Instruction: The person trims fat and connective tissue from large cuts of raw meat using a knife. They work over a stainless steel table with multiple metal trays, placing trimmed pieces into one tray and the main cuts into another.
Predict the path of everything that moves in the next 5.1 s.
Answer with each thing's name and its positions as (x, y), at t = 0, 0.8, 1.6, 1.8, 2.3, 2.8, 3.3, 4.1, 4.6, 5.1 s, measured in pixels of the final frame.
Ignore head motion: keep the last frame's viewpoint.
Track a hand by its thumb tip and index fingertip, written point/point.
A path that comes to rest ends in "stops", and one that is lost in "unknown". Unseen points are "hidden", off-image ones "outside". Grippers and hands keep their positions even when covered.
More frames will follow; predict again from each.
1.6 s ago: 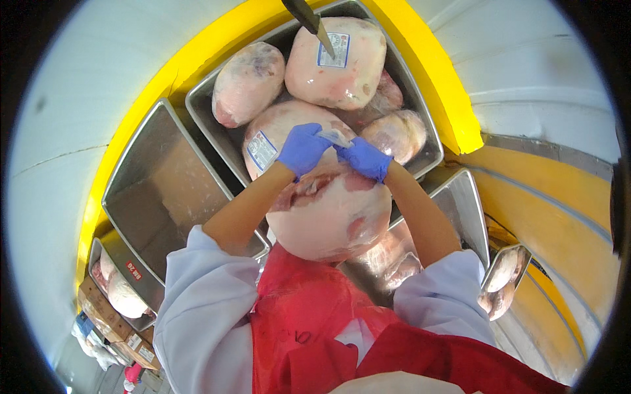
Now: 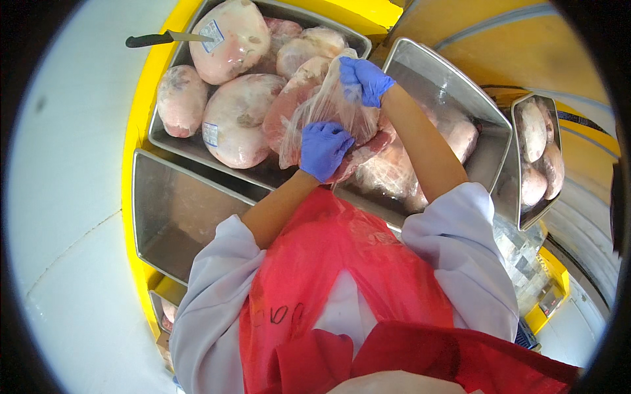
large raw pork leg cut: (320, 120) (327, 123) (325, 123) (323, 124) (323, 130) (328, 131) (348, 127) (319, 134) (322, 135) (324, 140)
clear plastic meat wrap: (333, 106) (358, 109) (348, 115) (351, 118) (342, 146) (334, 160) (324, 146) (330, 144) (348, 133) (347, 136)
left hand: (351, 145)/(347, 132) (349, 106)/(342, 102) (326, 150)/(320, 142) (326, 155)/(318, 138) (330, 121)/(329, 110) (318, 138)/(317, 131) (344, 116)/(351, 116) (331, 122)/(326, 109) (308, 90)/(299, 74) (314, 78)/(322, 79)
right hand: (340, 59)/(346, 68) (367, 116)/(375, 91) (369, 82)/(380, 97) (377, 84)/(383, 98) (366, 119)/(361, 134) (321, 155)/(334, 168) (305, 132)/(315, 141) (339, 119)/(340, 120) (377, 122)/(386, 115) (377, 122)/(394, 113)

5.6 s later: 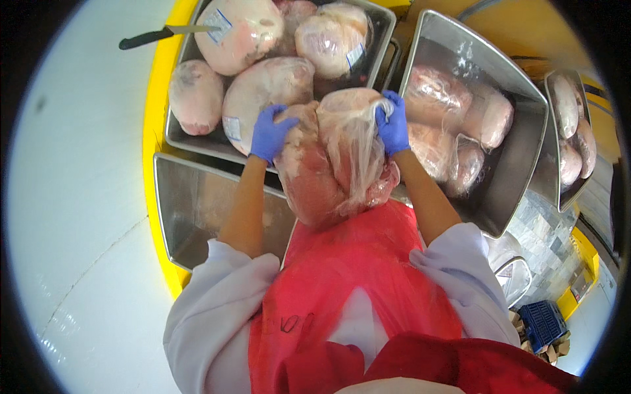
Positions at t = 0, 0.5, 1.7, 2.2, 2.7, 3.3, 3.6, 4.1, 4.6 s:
large raw pork leg cut: (333, 158) (337, 153) (335, 145) (335, 136) (338, 147) (332, 138) (327, 137) (336, 141) (336, 132)
clear plastic meat wrap: (357, 146) (365, 139) (369, 140) (372, 130) (383, 124) (382, 147) (388, 160) (390, 156) (380, 133)
left hand: (293, 115)/(286, 109) (273, 130)/(273, 124) (280, 99)/(280, 105) (454, 144)/(445, 129) (352, 122)/(347, 122) (361, 151)/(356, 143) (375, 133)/(372, 124) (394, 160)/(392, 154) (369, 177)/(363, 149)
right hand: (377, 106)/(387, 92) (383, 101)/(388, 92) (391, 109)/(394, 102) (404, 119)/(403, 109) (427, 122)/(418, 113) (424, 134)/(417, 138) (422, 165)/(413, 169) (437, 162)/(430, 160) (409, 121)/(414, 116)

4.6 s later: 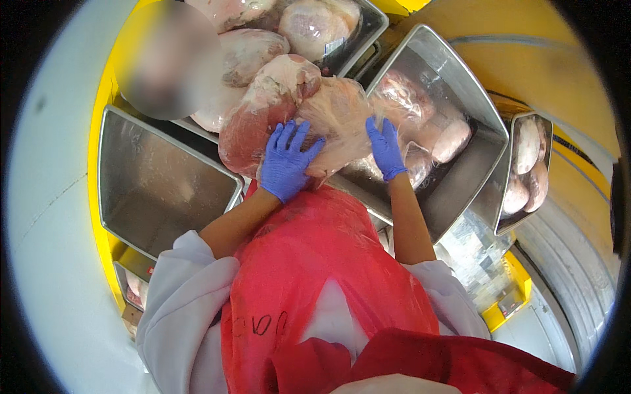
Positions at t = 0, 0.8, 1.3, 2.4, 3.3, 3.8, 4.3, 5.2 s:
large raw pork leg cut: (294, 116) (302, 130) (298, 128) (294, 120) (311, 107) (318, 104) (313, 107) (359, 85)
clear plastic meat wrap: (337, 126) (304, 112) (295, 113) (295, 95) (311, 71) (320, 74) (317, 77) (366, 54)
black-handled knife: outside outside outside outside outside outside outside (252, 206)
left hand: (316, 166)/(317, 138) (249, 103)/(254, 108) (242, 120)/(248, 119) (291, 163)/(278, 159) (285, 131)/(282, 132) outside outside (255, 231)/(246, 221)
right hand: (369, 121)/(374, 117) (338, 146)/(365, 114) (293, 183)/(283, 163) (281, 155)/(284, 156) (281, 107)/(297, 109) (289, 100)/(305, 109) (297, 101)/(308, 109) (363, 32)/(370, 23)

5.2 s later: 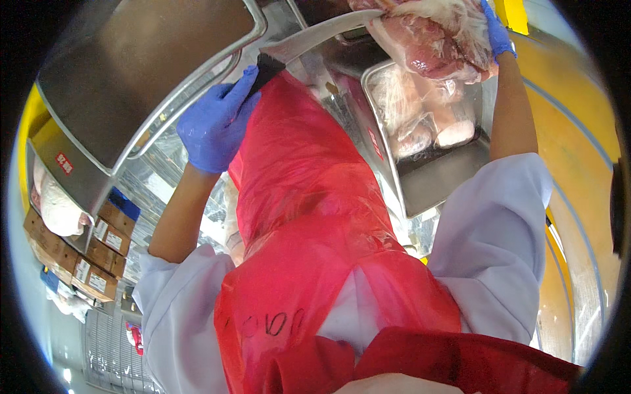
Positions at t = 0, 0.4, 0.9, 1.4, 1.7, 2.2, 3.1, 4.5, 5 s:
large raw pork leg cut: (429, 34) (435, 38) (438, 38) (434, 42) (422, 29) (426, 26) (432, 18) (416, 20) (412, 29)
clear plastic meat wrap: (458, 20) (467, 28) (463, 20) (461, 29) (458, 28) (449, 17) outside (431, 31) (437, 46)
black-handled knife: (281, 54) (286, 54) (294, 41) (318, 60) (298, 63) (242, 25) (480, 52) outside outside
left hand: (255, 98)/(254, 71) (261, 88)/(265, 66) (265, 72)/(271, 47) (296, 90)/(293, 64) (280, 98)/(275, 72) (208, 73)/(208, 36) (443, 71)/(453, 58) outside outside
right hand: (479, 7)/(480, 7) (490, 4)/(478, 0) (486, 3)/(482, 11) (484, 2)/(473, 1) (494, 16)/(505, 15) (411, 45)/(416, 30) (435, 25)/(439, 27) (494, 13)/(517, 27) unknown

